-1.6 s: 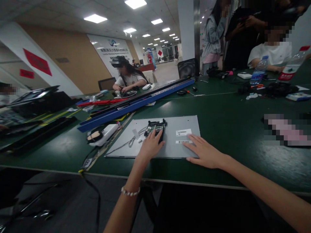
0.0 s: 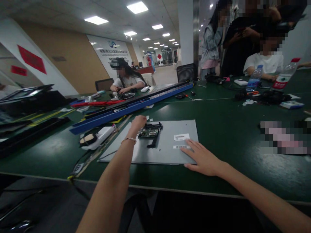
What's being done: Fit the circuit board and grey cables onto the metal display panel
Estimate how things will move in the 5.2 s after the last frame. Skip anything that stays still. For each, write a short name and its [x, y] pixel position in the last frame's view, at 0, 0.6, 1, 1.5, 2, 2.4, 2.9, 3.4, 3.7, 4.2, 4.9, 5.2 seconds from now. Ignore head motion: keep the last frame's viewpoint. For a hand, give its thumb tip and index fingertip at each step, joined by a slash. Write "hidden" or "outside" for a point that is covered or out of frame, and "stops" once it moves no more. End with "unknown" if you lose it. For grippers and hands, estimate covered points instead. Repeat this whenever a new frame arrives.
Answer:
grey metal display panel: [155, 142] [155, 142] [156, 142] [165, 144] [176, 144] [187, 145] [196, 146] [203, 147] [207, 148] stops
grey cable bundle: [154, 144] [174, 148] stops
short white tape piece: [151, 120] [151, 120] [151, 120] [151, 120] [151, 120] [151, 120] [151, 120] [151, 120] [151, 120] [151, 120] [170, 119] [179, 119]
left hand: [146, 118]/[147, 119] [133, 127]/[126, 125] [129, 132]/[124, 131] [128, 130]/[126, 130] [134, 130]/[134, 132] [149, 130]/[146, 133] [159, 132]/[154, 134] [162, 132]/[158, 136] [164, 133]/[160, 137] [165, 132]/[161, 137] [152, 122]/[154, 122] [151, 120]/[153, 121]

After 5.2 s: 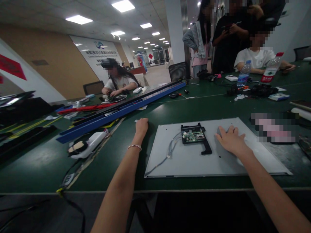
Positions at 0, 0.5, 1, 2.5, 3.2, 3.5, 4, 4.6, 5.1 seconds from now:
grey cable bundle: [171, 148] [171, 148] [171, 148] [171, 148] [171, 148] [171, 148] [171, 148] [166, 153] [167, 152]
short white tape piece: [174, 119] [191, 117] [196, 124] [190, 127] stops
long white tape strip: [137, 121] [137, 121] [137, 121] [136, 122] [148, 114] [163, 114] [183, 138] [169, 127] [166, 148]
left hand: [145, 122]/[148, 123] [189, 121]/[191, 117] [192, 125]/[195, 123] [147, 125]/[148, 123] [147, 115]/[150, 113] [162, 118]/[164, 107] [177, 147]/[185, 137] [166, 159]/[166, 148] [166, 159]/[167, 146]
right hand: [217, 134]/[221, 128] [217, 134]/[221, 128] [217, 134]/[220, 128] [215, 135]/[218, 129] [215, 136]/[217, 130] [212, 133]/[211, 124] [187, 148]/[182, 147] [181, 133]/[177, 133] [175, 153]/[173, 154]

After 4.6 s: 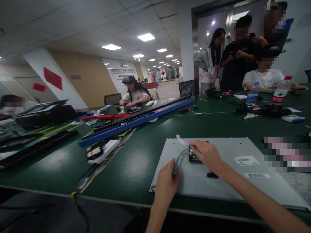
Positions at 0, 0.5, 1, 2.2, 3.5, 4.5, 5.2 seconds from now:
circuit board in black bracket: [200, 154] [200, 154] [200, 154] [200, 154] [200, 154] [155, 144] [156, 145]
grey cable bundle: [177, 165] [178, 165] [179, 161] [141, 155] stops
long white tape strip: [181, 140] [177, 160] [175, 158] [139, 153] [139, 153] [139, 153] [146, 125]
left hand: [176, 172]/[176, 160] [176, 172]/[177, 158] [176, 170]/[180, 162] [178, 166]/[178, 157] [182, 170]/[187, 167] [160, 151]/[157, 142] [143, 131]/[147, 128]
right hand: [192, 147]/[189, 146] [186, 167]/[183, 168] [186, 174]/[182, 173] [257, 188]/[247, 170] [182, 182]/[178, 165] [175, 181]/[175, 162] unknown

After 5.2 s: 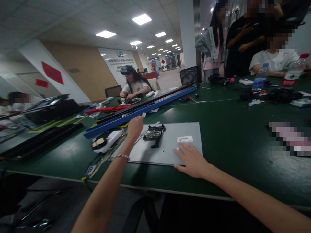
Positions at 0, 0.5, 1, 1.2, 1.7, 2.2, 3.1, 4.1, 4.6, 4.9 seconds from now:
grey metal display panel: [163, 142] [163, 142] [163, 142] [164, 145] [174, 144] [186, 146] [202, 147] [210, 148] stops
circuit board in black bracket: [154, 133] [154, 133] [154, 133] [154, 133] [154, 133] [154, 133] [154, 133] [154, 133] [197, 137] [204, 141]
long white tape strip: [144, 115] [154, 122] stops
left hand: [142, 121]/[146, 117] [146, 122]/[146, 119] [138, 133]/[136, 132] [138, 133]/[136, 133] [141, 127]/[139, 133] [153, 129]/[149, 132] [163, 131]/[159, 135] [167, 132]/[163, 136] stops

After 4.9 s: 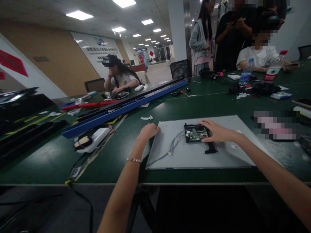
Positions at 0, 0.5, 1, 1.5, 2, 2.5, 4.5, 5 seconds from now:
short white tape piece: [151, 117] [151, 117] [151, 117] [150, 117] hidden hidden [151, 111] [158, 108]
left hand: [159, 128]/[155, 133] [159, 128]/[155, 133] [155, 124]/[152, 129] [149, 119]/[151, 119] [151, 118]/[152, 118] [148, 115]/[149, 117] [150, 113]/[151, 113] [157, 109]/[158, 109]
right hand: [203, 140]/[197, 122] [206, 136]/[202, 120] [207, 123]/[203, 117] [206, 123]/[202, 118] [206, 124]/[201, 118] [205, 124]/[201, 120] stops

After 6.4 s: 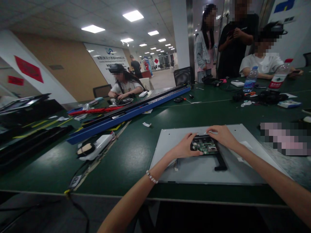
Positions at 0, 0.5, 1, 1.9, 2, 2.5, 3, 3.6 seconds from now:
grey cable bundle: [176, 164] [176, 164] [176, 164] [176, 164] [176, 164] [177, 161] [184, 158] [183, 158]
long white tape strip: [147, 124] [147, 124] [149, 125] [184, 146] [185, 148] [181, 154] [178, 153] [185, 160]
left hand: [203, 156]/[199, 133] [197, 146]/[191, 130] [150, 127]/[148, 126] [184, 148]/[187, 147] [184, 149]/[187, 148] [178, 166]/[178, 152] [181, 164]/[187, 157] [183, 161]/[183, 153]
right hand: [209, 133]/[206, 134] [213, 136]/[207, 135] [212, 134]/[207, 131] [190, 146]/[184, 143] [190, 146]/[185, 145] [190, 154]/[186, 156] [189, 165]/[185, 164] [220, 182]/[209, 161]

